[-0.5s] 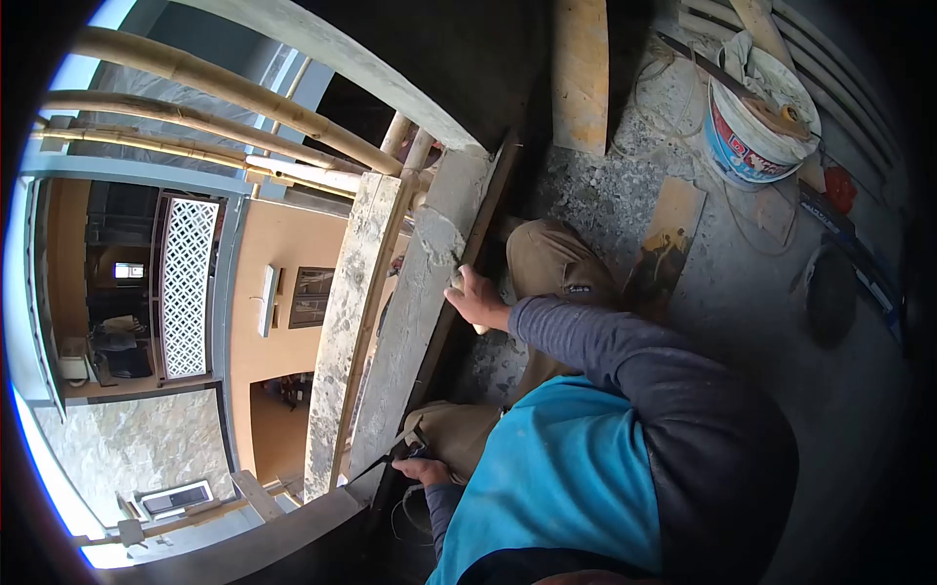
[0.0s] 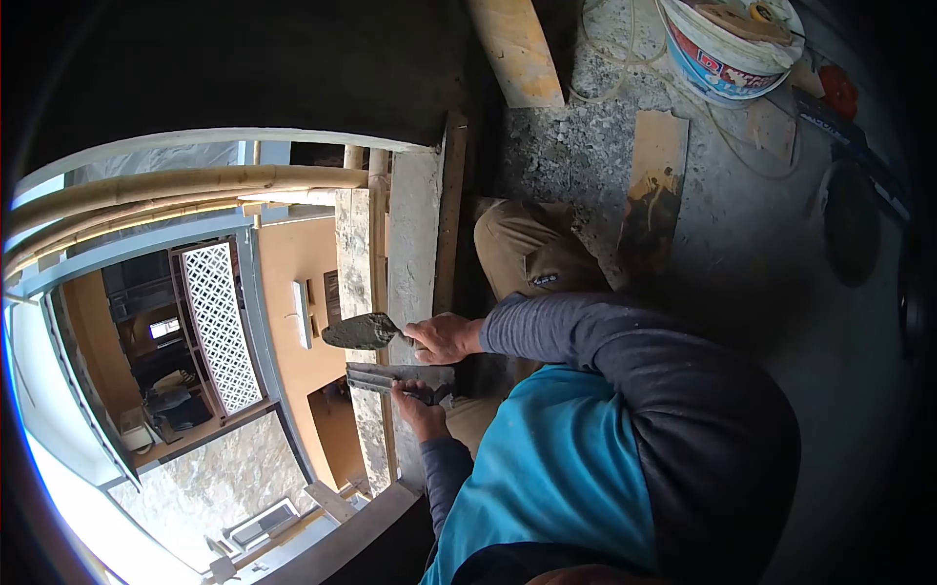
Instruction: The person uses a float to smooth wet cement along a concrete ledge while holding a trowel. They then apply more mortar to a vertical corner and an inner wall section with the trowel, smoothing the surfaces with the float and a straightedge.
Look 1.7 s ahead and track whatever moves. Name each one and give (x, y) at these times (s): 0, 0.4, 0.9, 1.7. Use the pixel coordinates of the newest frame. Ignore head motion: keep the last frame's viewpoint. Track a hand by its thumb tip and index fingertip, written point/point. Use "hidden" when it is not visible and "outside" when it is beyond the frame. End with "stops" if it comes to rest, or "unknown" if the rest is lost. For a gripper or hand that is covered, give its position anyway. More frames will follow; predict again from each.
pointed mortar trowel: (370, 332) (393, 243) (447, 221) (455, 185)
right hand: (420, 353)/(413, 333) (408, 295)/(414, 284) (432, 263)/(450, 254) (433, 228)/(454, 218)

